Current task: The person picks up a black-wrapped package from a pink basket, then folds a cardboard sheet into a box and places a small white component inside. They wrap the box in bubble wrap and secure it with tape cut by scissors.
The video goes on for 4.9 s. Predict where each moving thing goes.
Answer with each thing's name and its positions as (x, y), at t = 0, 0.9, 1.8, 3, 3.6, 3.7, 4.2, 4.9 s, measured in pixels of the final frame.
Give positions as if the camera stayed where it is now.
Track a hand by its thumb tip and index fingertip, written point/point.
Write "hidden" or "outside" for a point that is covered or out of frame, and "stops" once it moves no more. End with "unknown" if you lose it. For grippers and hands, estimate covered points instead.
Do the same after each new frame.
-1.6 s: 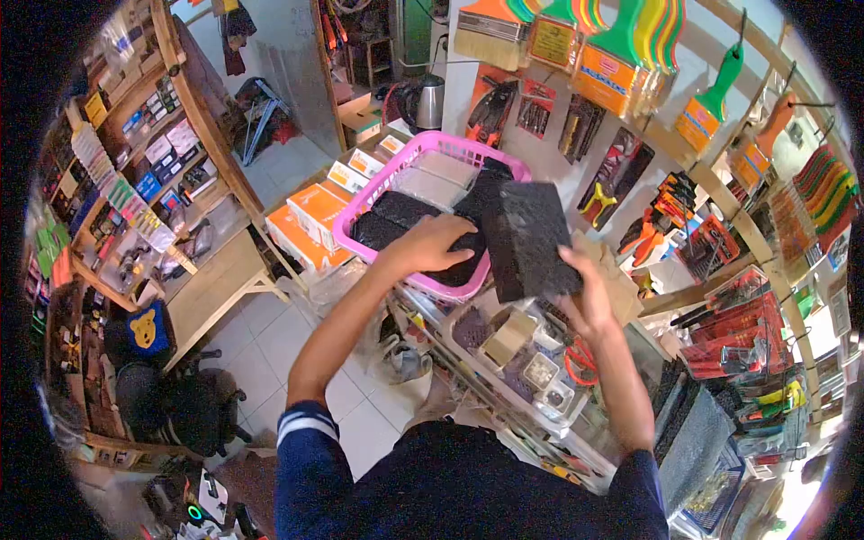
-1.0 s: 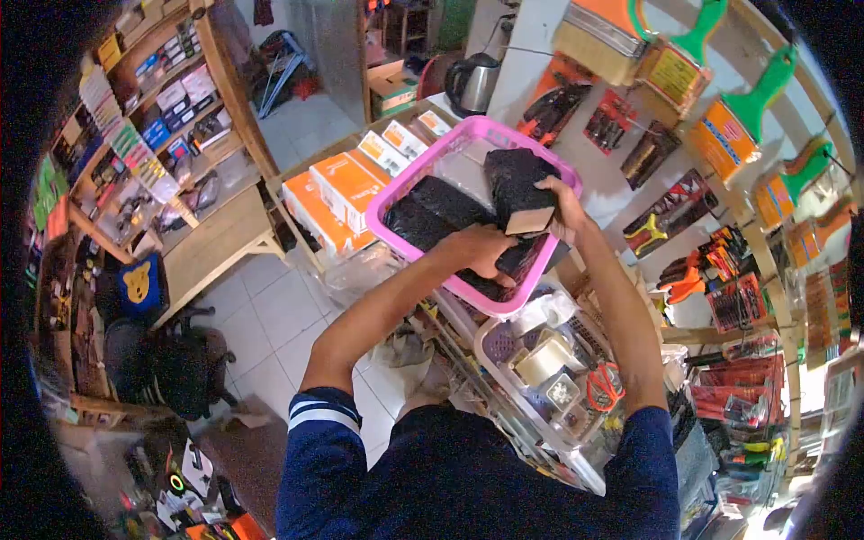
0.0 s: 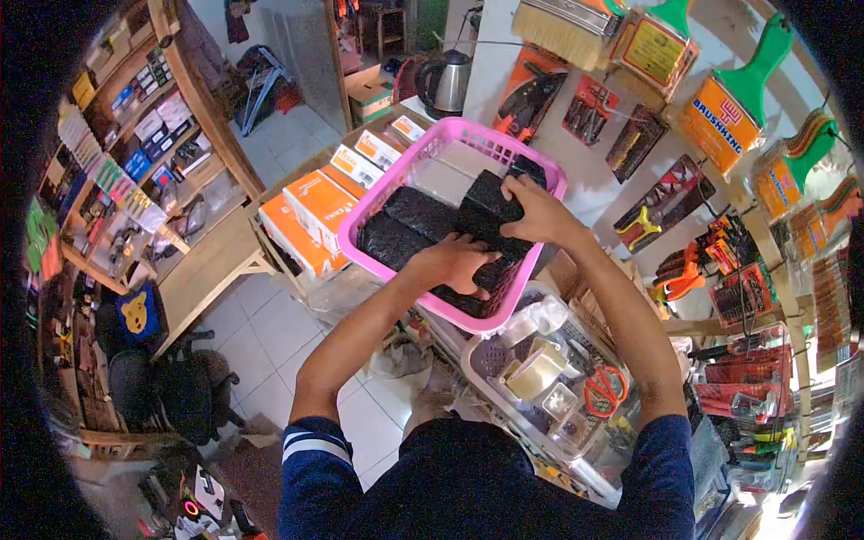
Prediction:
black-wrapped package with exposed cardboard end: (491, 205) (487, 211) (493, 216) (379, 228) (400, 241) stops
left hand: (483, 297)/(496, 254) (488, 281)/(489, 259) (445, 249)/(441, 215) (371, 269)/(341, 240) (414, 310)/(382, 267) (451, 348)/(433, 310) (555, 372)/(563, 349) (546, 350)/(538, 345)
right hand: (505, 231)/(513, 199) (504, 246)/(503, 204) (509, 254)/(506, 209) (377, 265)/(396, 227) (623, 305)/(623, 280) (628, 343)/(630, 320) (520, 403)/(534, 392) (515, 405)/(528, 396)

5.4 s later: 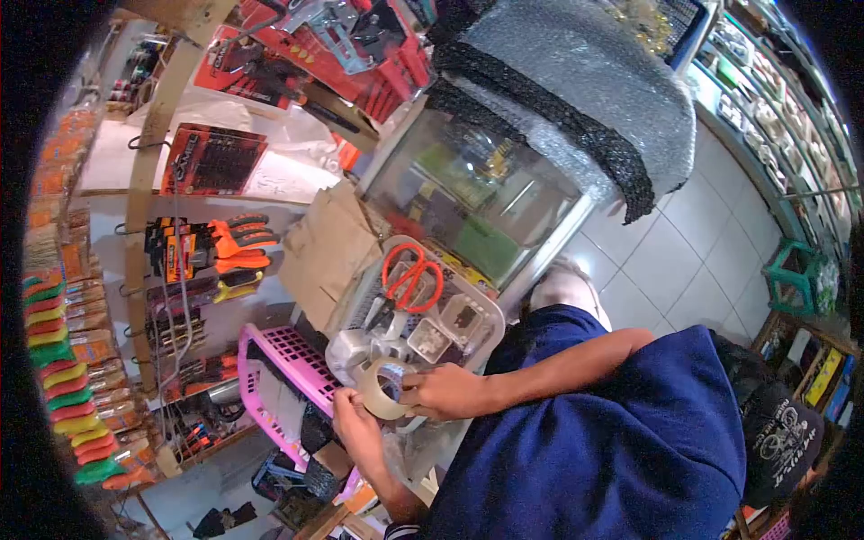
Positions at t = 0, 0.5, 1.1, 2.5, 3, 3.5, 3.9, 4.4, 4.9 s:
roll of clear packing tape: (386, 389) (412, 365) (490, 265) (484, 270) (476, 275) (475, 274) (465, 272) (464, 302) (379, 376)
left hand: (357, 394)/(353, 394) (391, 373)/(379, 341) (481, 276)/(453, 242) (446, 278)/(438, 273) (432, 282)/(413, 264) (438, 278)/(428, 286) (415, 272)/(413, 278) (395, 335)/(389, 344) (377, 424)/(350, 429)
right hand: (416, 414)/(406, 402) (452, 403)/(443, 385) (524, 314)/(513, 292) (523, 301)/(515, 286) (514, 310)/(506, 292) (510, 312)/(503, 292) (493, 305)/(494, 282) (461, 317)/(475, 303) (386, 392)/(390, 380)

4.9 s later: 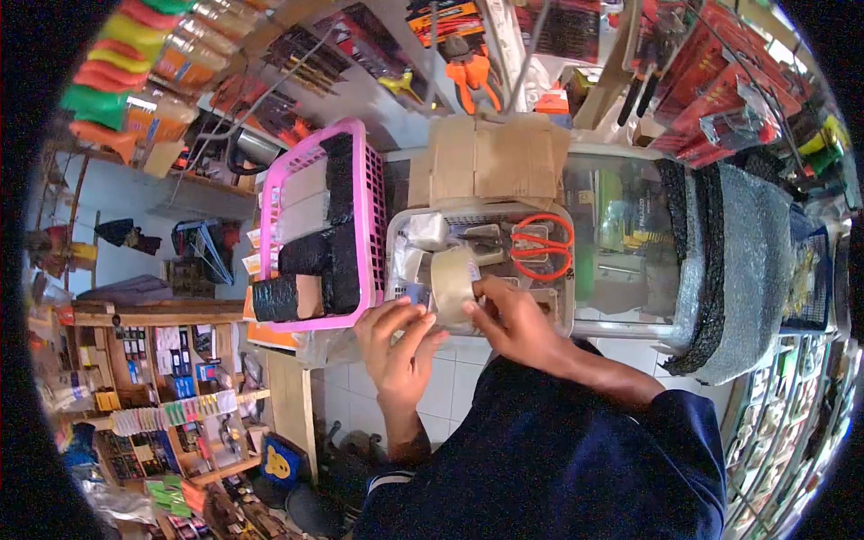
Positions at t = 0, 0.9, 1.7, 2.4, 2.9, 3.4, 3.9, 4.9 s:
roll of clear packing tape: (455, 285) (427, 272) stops
small folding cardboard box: (497, 161) (497, 161) (495, 160) (573, 223) (603, 296) (600, 316) (587, 321) (585, 317)
left hand: (444, 329)/(428, 316) (391, 309)/(365, 284) (449, 314)/(438, 284) (514, 319)/(456, 254) (590, 351)/(577, 270) (580, 347)/(563, 266) (566, 340)/(553, 273) (577, 373)/(570, 312)
right hand: (466, 308)/(473, 302) (430, 303)/(436, 281) (518, 174)/(557, 146) (629, 264)/(633, 241) (614, 347)/(667, 290) (639, 333)/(647, 311) (627, 354)/(627, 300) (597, 369)/(625, 325)

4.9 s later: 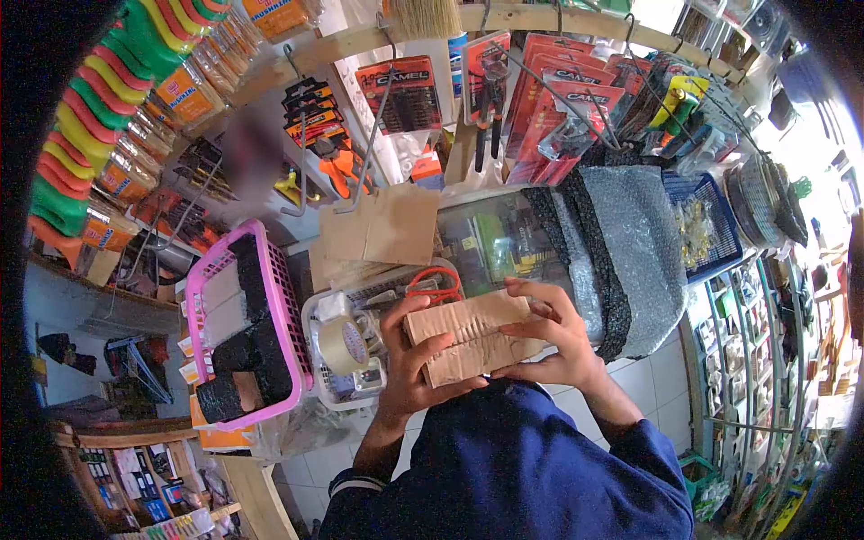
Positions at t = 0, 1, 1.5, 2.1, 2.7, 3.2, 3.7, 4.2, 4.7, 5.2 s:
roll of clear packing tape: (344, 344) (344, 344) (344, 344) (339, 346) (341, 350) (347, 363) (331, 367) (325, 367) (325, 370) (325, 379)
orange-handled scissors: (423, 290) (423, 290) (423, 290) (423, 290) (423, 290) (423, 290) (417, 301) (422, 310) (391, 335) (376, 336)
small folding cardboard box: (474, 337) (518, 263) (504, 264) (485, 276) stops
left hand: (486, 384)/(452, 334) (380, 353)/(353, 320) (328, 347)/(308, 314) (322, 331)/(316, 329) (321, 331)/(314, 328) (333, 342)/(323, 322) (327, 357)/(321, 354) stops
right hand: (501, 375)/(505, 330) (530, 300)/(538, 268) (527, 301)/(532, 248) (417, 339)/(410, 309) (334, 357)/(354, 356) (342, 358)/(365, 358) (434, 311)/(416, 288) (433, 326)/(427, 295) (398, 361)/(398, 313) (372, 365)/(377, 314)

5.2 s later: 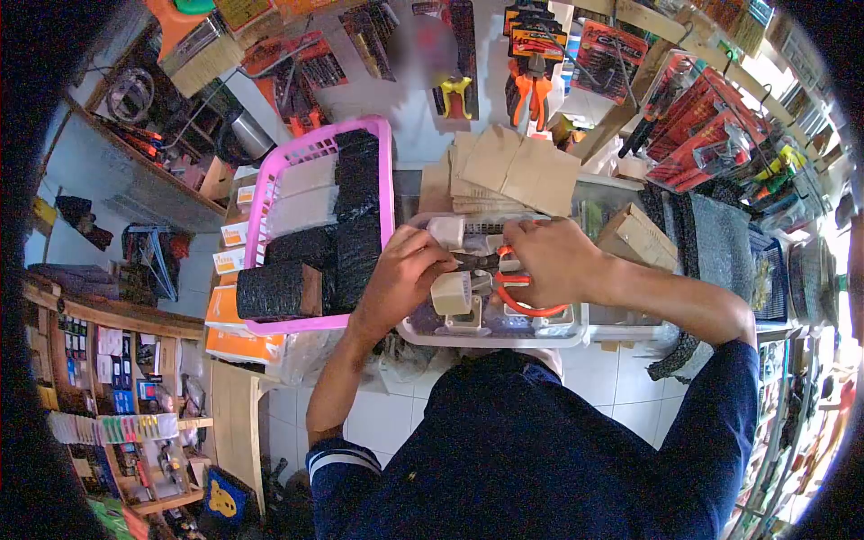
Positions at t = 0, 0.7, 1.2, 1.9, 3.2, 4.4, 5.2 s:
orange-handled scissors: (508, 269) (502, 264) (506, 267) (539, 248) (532, 253) (540, 251) (540, 251)
cut strip of clear tape: hidden hidden (417, 255) (451, 265) hidden (574, 305) (709, 304)
left hand: (447, 268)/(445, 260) (450, 265)/(443, 259) (402, 233)/(420, 219) (436, 278)/(434, 250) (450, 301)/(431, 279) (561, 349)/(561, 307) (666, 282)/(670, 241)
right hand: (504, 295)/(525, 243) (513, 288)/(520, 242) (524, 291)/(523, 238) (561, 274)/(540, 212) (545, 264)/(545, 233) (576, 317)/(582, 305) (713, 315)/(717, 313)

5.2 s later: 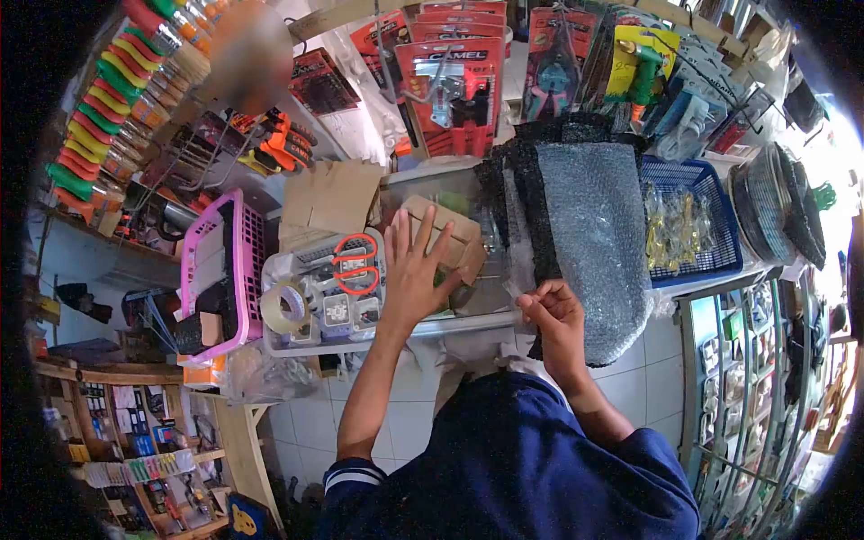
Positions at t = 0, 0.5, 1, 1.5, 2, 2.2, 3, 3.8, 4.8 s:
cut strip of clear tape: (517, 285) (489, 256) (478, 251) (480, 255) (480, 250) (479, 248) hidden hidden hidden
left hand: (464, 268)/(451, 222) (464, 275)/(453, 232) (464, 278)/(458, 237) (466, 274)/(461, 235) (462, 270)/(476, 241) (457, 268)/(474, 240) (452, 277)/(460, 247) (426, 235)/(410, 218) (433, 231)/(424, 221)
right hand: (525, 298)/(538, 294) (504, 261)/(509, 250) (492, 257)/(498, 246) (497, 258)/(496, 249) (489, 249)/(492, 248) (484, 247)/(488, 247) (475, 248)/(478, 250) (476, 243)/(483, 249) (492, 243)/(484, 245)

